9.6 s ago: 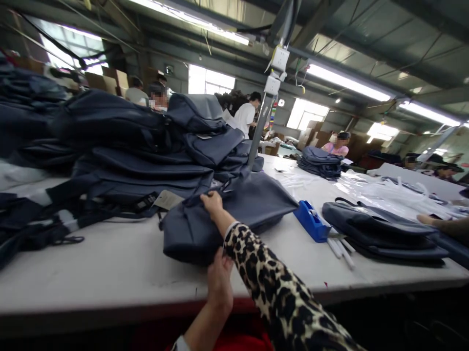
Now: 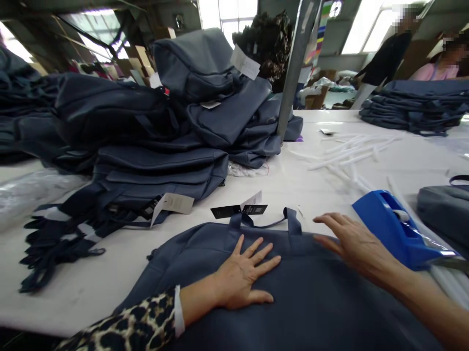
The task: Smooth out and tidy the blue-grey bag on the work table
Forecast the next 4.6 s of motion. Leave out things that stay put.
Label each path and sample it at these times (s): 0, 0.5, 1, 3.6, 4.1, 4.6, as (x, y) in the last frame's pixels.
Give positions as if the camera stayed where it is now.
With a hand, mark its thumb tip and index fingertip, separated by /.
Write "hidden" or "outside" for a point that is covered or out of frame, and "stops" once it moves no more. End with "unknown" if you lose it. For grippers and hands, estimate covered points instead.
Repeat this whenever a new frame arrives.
blue-grey bag with handles and tags: (275, 291) (267, 288) (262, 292) (228, 258) (229, 282) (239, 286)
left hand: (273, 302)/(280, 257) (269, 296)/(281, 256) (272, 276)/(277, 243) (241, 293)/(235, 260) (209, 310)/(207, 260) (176, 299)/(180, 267)
right hand: (312, 240)/(310, 226) (300, 290)/(292, 258) (295, 272)/(288, 242) unknown

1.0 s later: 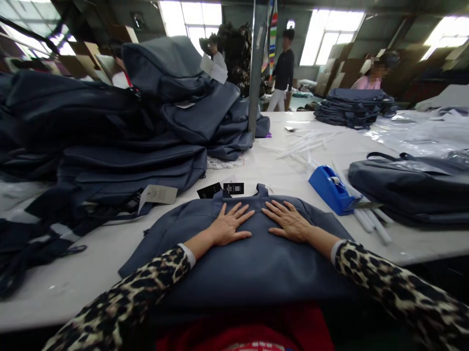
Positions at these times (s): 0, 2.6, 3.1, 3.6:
blue-grey bag with handles and tags: (245, 249) (216, 226) (217, 238) (226, 241)
left hand: (251, 235)/(254, 212) (228, 248)/(221, 228) (203, 259)/(198, 229) (174, 259)/(174, 237)

